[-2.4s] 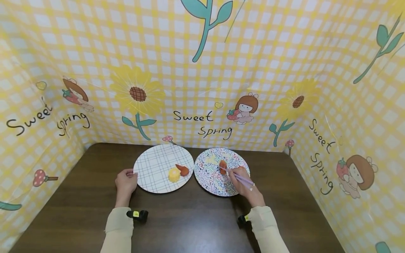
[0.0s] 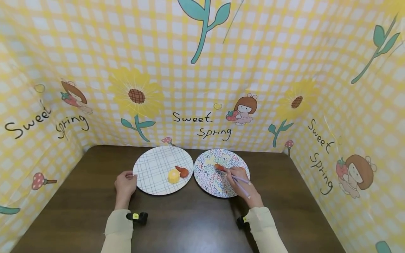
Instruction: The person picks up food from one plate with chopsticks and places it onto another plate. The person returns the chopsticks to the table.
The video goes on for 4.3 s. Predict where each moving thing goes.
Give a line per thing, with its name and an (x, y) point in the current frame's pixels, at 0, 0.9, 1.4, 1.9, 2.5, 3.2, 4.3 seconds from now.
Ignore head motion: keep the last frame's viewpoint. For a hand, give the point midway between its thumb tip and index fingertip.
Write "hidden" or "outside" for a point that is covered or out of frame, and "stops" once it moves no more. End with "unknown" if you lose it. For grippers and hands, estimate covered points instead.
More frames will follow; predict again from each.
purple chopsticks: (236, 179) (236, 178) (235, 179) (234, 179) (234, 179) (233, 180) (225, 179)
orange-brown toy chicken wing: (220, 168) (219, 170) (219, 169) (218, 169) (219, 170) (218, 170) (210, 162)
right hand: (220, 174) (222, 175) (221, 175) (219, 176) (217, 173) (218, 177) (208, 168)

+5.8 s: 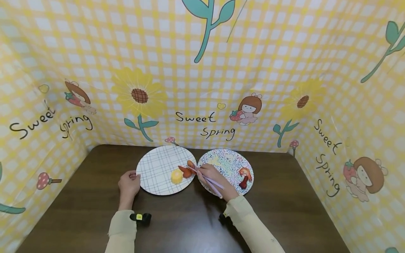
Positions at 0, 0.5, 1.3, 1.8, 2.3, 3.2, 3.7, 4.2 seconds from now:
purple chopsticks: (205, 179) (199, 175) (192, 172) (204, 173) (241, 178) (266, 181) (269, 181) (270, 180)
orange-brown toy chicken wing: (191, 166) (186, 164) (179, 164) stops
right hand: (190, 172) (183, 168) (178, 166) (186, 168) (220, 172) (248, 174) stops

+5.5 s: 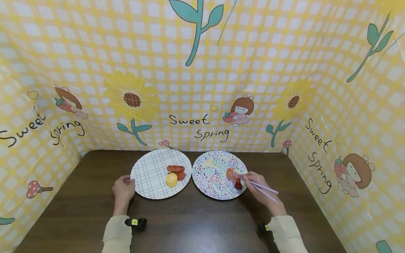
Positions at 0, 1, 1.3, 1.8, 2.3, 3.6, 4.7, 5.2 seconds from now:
purple chopsticks: (255, 185) (246, 192) (245, 194) (243, 189) (246, 184) (238, 186) stops
toy shrimp: (232, 174) (222, 180) (223, 181) (224, 181) (225, 181) (217, 175) (216, 167) (214, 167)
right hand: (235, 179) (224, 186) (223, 188) (225, 186) (229, 183) (221, 183) (220, 176) (218, 177)

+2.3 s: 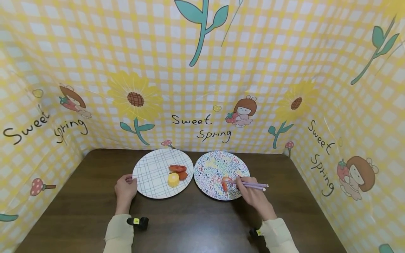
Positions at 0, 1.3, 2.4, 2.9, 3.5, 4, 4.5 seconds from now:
purple chopsticks: (247, 185) (240, 186) (240, 188) (239, 189) (235, 190) (230, 191) (226, 190)
toy shrimp: (227, 182) (219, 175) (218, 168) (216, 168) (213, 169) (207, 170) (201, 169)
right hand: (230, 183) (223, 183) (222, 176) (220, 178) (217, 179) (212, 179) (206, 179)

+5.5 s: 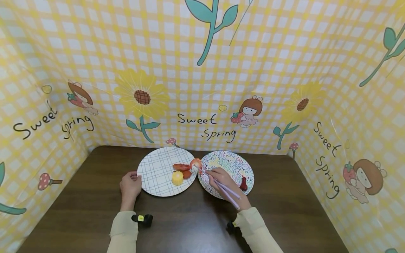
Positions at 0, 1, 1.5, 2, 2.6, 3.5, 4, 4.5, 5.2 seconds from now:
purple chopsticks: (220, 185) (201, 182) (195, 184) (191, 182) (188, 183) (197, 183) (213, 185) (231, 183) (243, 180)
toy shrimp: (196, 164) (179, 164) (173, 166) (169, 166) (169, 170) stops
right hand: (200, 173) (183, 173) (177, 175) (173, 172) (172, 173) (179, 175) (192, 179) (208, 173) (226, 177)

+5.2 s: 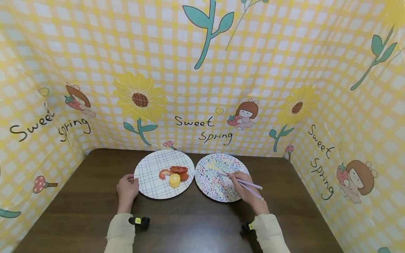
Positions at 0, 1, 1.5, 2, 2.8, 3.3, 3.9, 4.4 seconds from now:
purple chopsticks: (240, 182) (262, 188) (258, 188) (260, 186) (253, 186) (250, 188) (241, 169) (239, 170)
dark red toy meat piece: (240, 185) (240, 185) (240, 185) (240, 187) (232, 174) (229, 171) (226, 168) (225, 167)
right hand: (223, 179) (243, 181) (241, 183) (243, 183) (234, 174) (232, 177) (229, 169) (226, 169)

